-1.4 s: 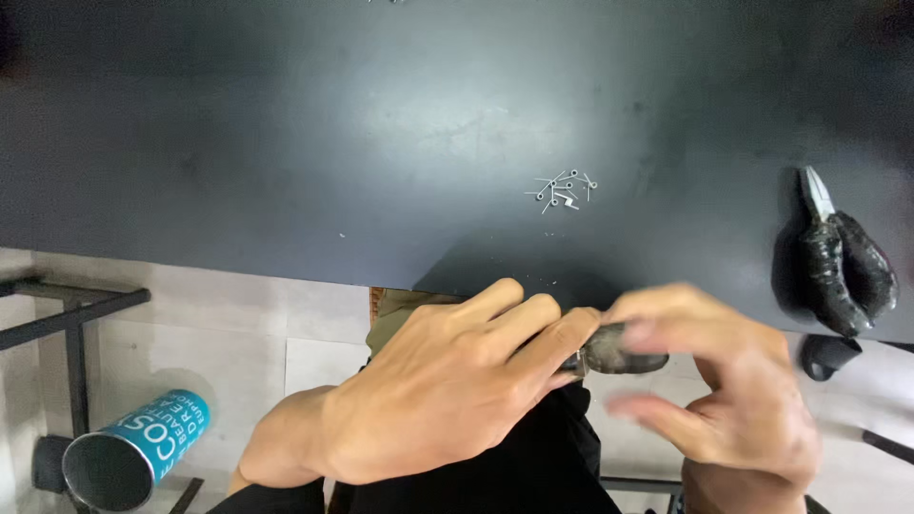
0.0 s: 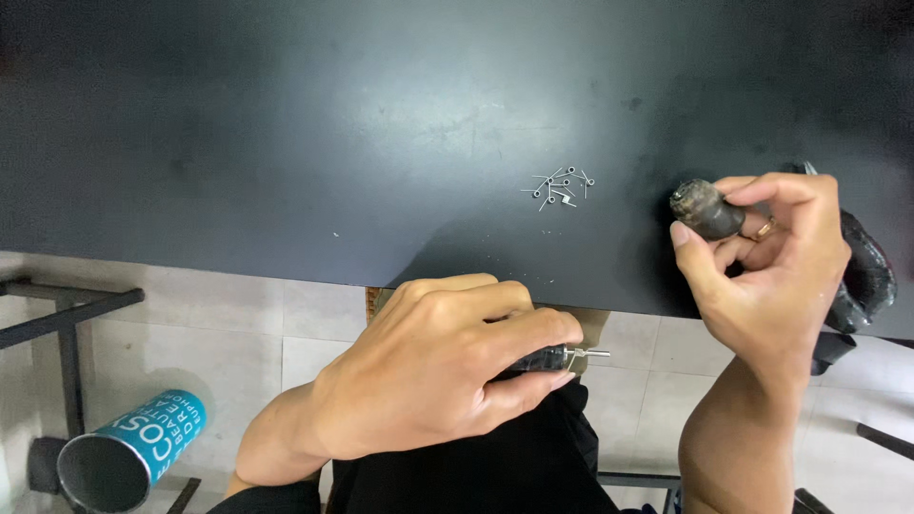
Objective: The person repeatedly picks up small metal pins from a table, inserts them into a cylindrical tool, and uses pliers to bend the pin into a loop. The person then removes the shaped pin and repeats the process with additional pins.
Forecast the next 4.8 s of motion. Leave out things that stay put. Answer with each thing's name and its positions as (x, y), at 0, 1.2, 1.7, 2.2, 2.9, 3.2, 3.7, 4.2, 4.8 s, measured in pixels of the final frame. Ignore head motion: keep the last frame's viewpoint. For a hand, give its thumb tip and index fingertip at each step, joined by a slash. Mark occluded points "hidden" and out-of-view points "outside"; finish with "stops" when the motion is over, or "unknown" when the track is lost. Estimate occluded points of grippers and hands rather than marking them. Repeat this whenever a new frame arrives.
black taped cylindrical tool with metal rod: (537, 358) (402, 212) (439, 240) (463, 263) (516, 343) (516, 345) (512, 338) (521, 335) (521, 351)
pliers with black taped handles: (857, 264) (857, 264) (857, 264) (857, 264) (857, 264) (857, 264) (857, 264) (678, 365) (651, 352)
small coiled metal pin: (567, 200) (567, 200) (567, 205) (580, 257) (602, 343) (592, 340) (571, 331) (606, 305) (600, 310)
left hand: (563, 364)/(558, 341) (441, 223)/(420, 96) (473, 255)/(478, 149) (497, 280)/(523, 194) (553, 368)/(579, 335) (554, 367)/(569, 340) (540, 353)/(583, 317) (562, 342)/(610, 281) (565, 361)/(606, 289)
right hand: (684, 219)/(746, 200) (629, 229)/(634, 218) (572, 206)/(570, 209) (575, 196)/(569, 199) (588, 345)/(607, 343) (594, 348)/(589, 345) (776, 292)/(843, 217) (638, 342)/(666, 293) (624, 320)/(647, 282)

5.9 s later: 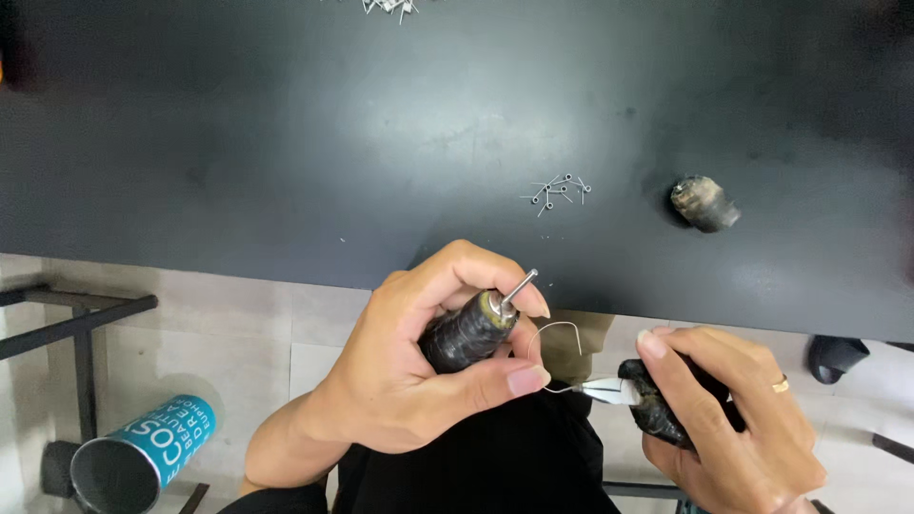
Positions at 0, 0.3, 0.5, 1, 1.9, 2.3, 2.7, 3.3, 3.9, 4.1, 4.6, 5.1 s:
black taped cylindrical tool with metal rod: (468, 331) (470, 335) (474, 342) (478, 345) (469, 357) (469, 357) (472, 365) (474, 372) (552, 425) (551, 425) (484, 367) (501, 373)
pliers with black taped handles: (660, 400) (661, 414) (655, 406) (652, 411) (660, 410) (662, 410) (654, 418) (652, 420) (699, 405) (692, 417) (636, 362) (613, 370)
small coiled metal pin: (540, 343) (542, 355) (545, 359) (548, 363) (546, 367) (547, 369) (546, 381) (549, 391) (559, 377) (564, 371) (576, 355) (578, 340)
left hand: (538, 366)/(525, 312) (542, 375)/(526, 320) (544, 383)/(531, 327) (548, 388)/(535, 328) (544, 384)/(524, 342) (545, 389)/(526, 343) (545, 404)/(529, 354) (547, 413)/(530, 356) (539, 390)/(594, 406) (542, 388)/(601, 399) (575, 384)/(530, 334) (587, 371)/(545, 333)
right hand: (675, 355)/(652, 344) (672, 388)/(652, 354) (648, 369)/(645, 355) (641, 374)/(640, 362) (661, 371)/(650, 363) (660, 369)/(650, 362) (636, 376)/(635, 374) (630, 388)/(626, 378) (633, 423)/(641, 363) (606, 403)/(627, 381) (602, 353)/(601, 302) (576, 358)/(576, 307)

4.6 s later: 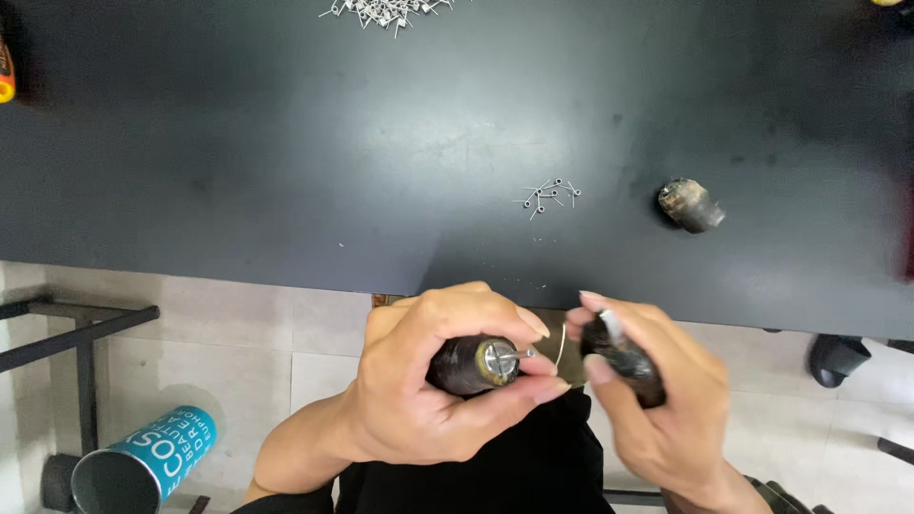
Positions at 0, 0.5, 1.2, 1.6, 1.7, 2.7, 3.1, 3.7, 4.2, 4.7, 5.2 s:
black taped cylindrical tool with metal rod: (474, 364) (491, 370) (491, 389) (507, 319) (513, 319) (503, 289) (500, 294) (511, 375) (512, 382) (512, 391) (510, 364)
short dark cylindrical winding cap: (691, 206) (691, 206) (691, 206) (691, 206) (691, 206) (691, 206) (691, 206) (691, 206) (691, 206) (691, 206) (685, 233)
pliers with black taped handles: (623, 360) (600, 369) (719, 314) (791, 249) (798, 249) stops
small coiled metal pin: (561, 351) (566, 340) (578, 364) (552, 395) (552, 397) (571, 354) (563, 339) (555, 394) (561, 398) (562, 396) (555, 363)
left hand: (562, 380)/(518, 331) (574, 368)/(532, 330) (582, 398)/(537, 361) (573, 359)/(561, 300) (580, 367)/(573, 304) (559, 329)/(565, 294) (551, 338)/(566, 288) (535, 394)/(554, 355) (530, 398)/(559, 360) (534, 394)/(561, 377) (536, 363)/(550, 340)
right hand: (592, 354)/(590, 304) (567, 359)/(566, 309) (703, 296)/(727, 259) (749, 268)/(769, 253) (703, 333)/(702, 318) (579, 323)/(584, 321) (589, 326)/(576, 343) (572, 382)/(566, 370) (572, 386)/(561, 375) (567, 377)/(562, 352) (684, 246)/(685, 211)

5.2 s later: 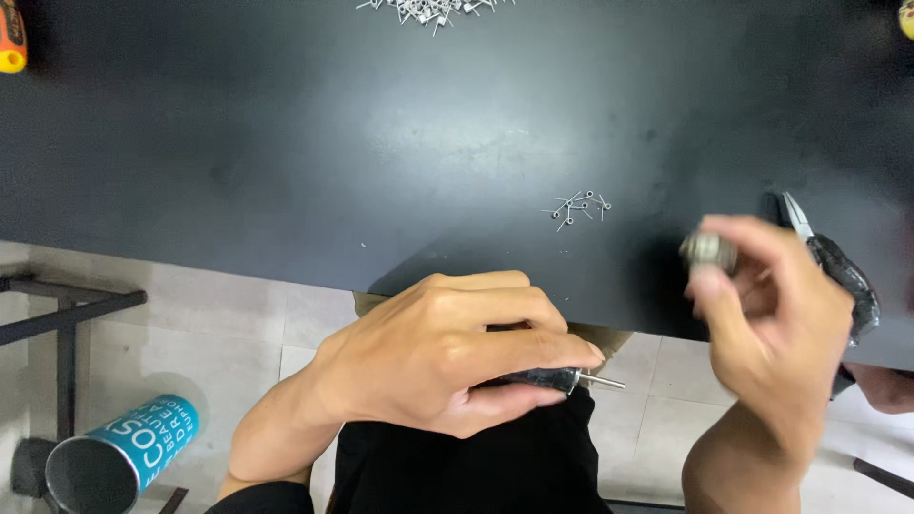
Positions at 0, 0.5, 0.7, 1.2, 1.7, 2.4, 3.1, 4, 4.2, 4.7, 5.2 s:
black taped cylindrical tool with metal rod: (540, 378) (544, 367) (543, 363) (549, 369) (553, 368) (547, 354) (544, 339) (540, 363) (538, 353) (516, 318) (435, 223)
short dark cylindrical winding cap: (711, 253) (654, 365) (653, 373) (627, 372) (637, 377) (635, 355) (624, 341) (707, 318) (717, 255) (725, 212) (733, 203)
small coiled metal pin: (587, 380) (589, 370) (584, 368) (586, 371) hidden hidden hidden (575, 360) (575, 350) (549, 312) hidden
left hand: (565, 378)/(586, 357) (578, 379)/(592, 339) (573, 379)/(586, 332) (575, 387)/(580, 342) (561, 370)/(617, 342) (521, 354)/(615, 339) (532, 344)/(597, 329) (556, 392)/(589, 294) (555, 371)/(577, 312) (529, 330)/(542, 300) (462, 237)/(452, 118)
right hand: (707, 264)/(709, 230) (628, 392)/(670, 345) (627, 392)/(667, 380) (626, 396)/(677, 374) (697, 393)/(638, 366) (694, 361)/(613, 356) (674, 347)/(623, 364) (683, 340)/(745, 301) (688, 266)/(761, 246) (699, 213)/(762, 208) (662, 244)/(668, 256)

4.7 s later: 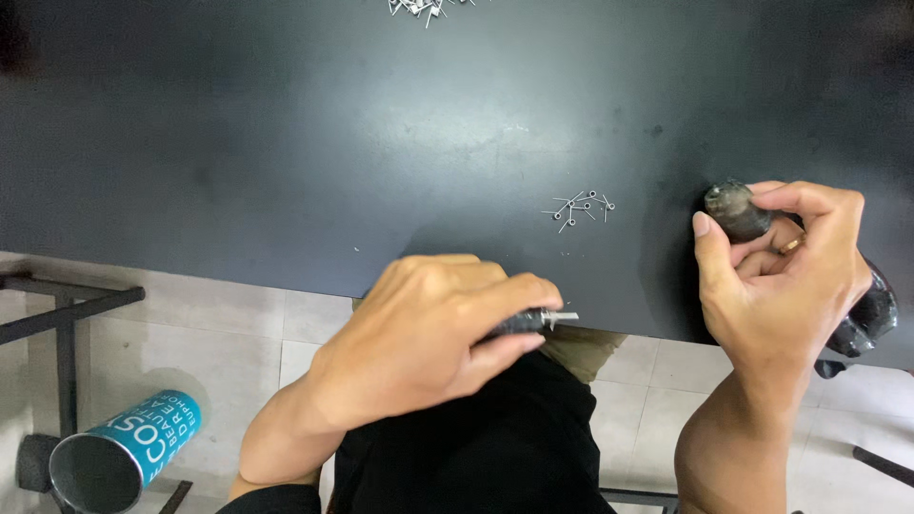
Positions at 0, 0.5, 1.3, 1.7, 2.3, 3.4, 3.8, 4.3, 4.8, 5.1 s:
black taped cylindrical tool with metal rod: (517, 323) (431, 225) (468, 266) (521, 358) (527, 359) (528, 353) (531, 355) (479, 293) (485, 347) (487, 340)
pliers with black taped handles: (861, 300) (861, 300) (861, 300) (861, 300) (861, 300) (669, 353) (657, 354) (663, 386) (679, 408) (674, 422)
small coiled metal pin: (571, 223) (571, 223) (572, 232) (623, 361) (610, 363) (621, 319) (615, 316) (571, 302) (566, 352) (560, 361)
left hand: (531, 335)/(544, 305) (460, 239)/(448, 114) (498, 281)/(524, 200) (561, 387)/(581, 350) (568, 392)/(587, 349) (576, 365)/(617, 292) (575, 367)/(617, 291) (518, 307)/(514, 191) (569, 390)/(545, 323) (561, 387)/(544, 324)
right hand: (708, 210)/(775, 206) (670, 245)/(676, 257) (581, 238)/(578, 244) (628, 358)/(622, 348) (611, 360)/(613, 355) (646, 317)/(670, 284) (637, 324)/(647, 294) (641, 339)/(651, 321) (685, 358)/(666, 349) (661, 399)/(666, 362)

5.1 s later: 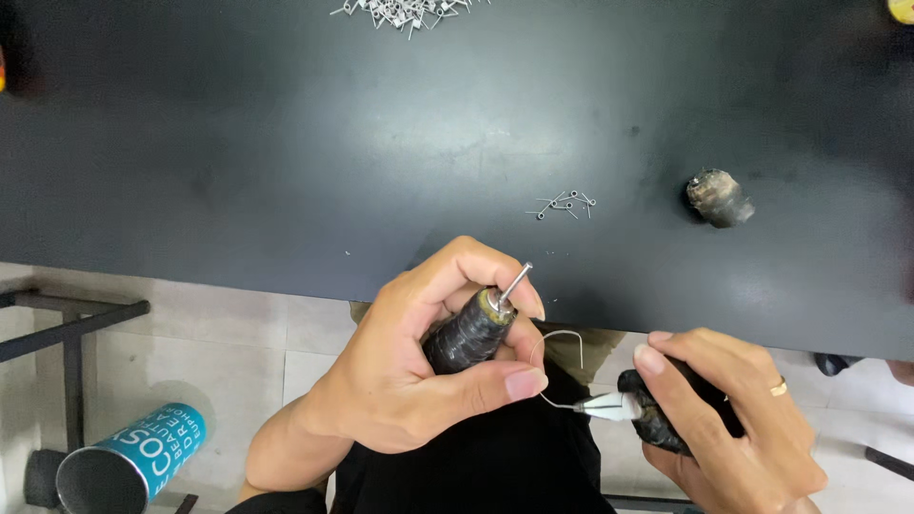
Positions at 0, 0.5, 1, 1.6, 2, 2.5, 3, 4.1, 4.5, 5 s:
black taped cylindrical tool with metal rod: (468, 331) (470, 341) (473, 343) (470, 349) (474, 355) (460, 357) (465, 360) (494, 382) (510, 399) (508, 398)
pliers with black taped handles: (657, 410) (650, 407) (646, 410) (648, 410) (638, 410) (657, 408) (656, 409) (649, 360) (616, 375) (611, 376)
small coiled metal pin: (543, 351) (546, 358) (546, 364) (542, 372) (546, 372) (538, 365) (541, 372) (590, 358) (575, 346) (578, 347)
left hand: (539, 374)/(523, 314) (542, 385)/(526, 325) (540, 388)/(528, 328) (535, 396)/(525, 334) (541, 394)/(530, 340) (535, 383)/(511, 336) (538, 393)/(512, 344) (583, 389)/(545, 350) (588, 365)/(557, 353) (582, 365)/(552, 355)
right hand: (651, 392)/(651, 353) (657, 383)/(638, 358) (654, 376)/(629, 363) (645, 370)/(629, 361) (632, 377)/(619, 366) (670, 368)/(644, 363) (629, 381)/(628, 361) (612, 353)/(609, 307) (579, 366)/(578, 315) (571, 370)/(574, 319)

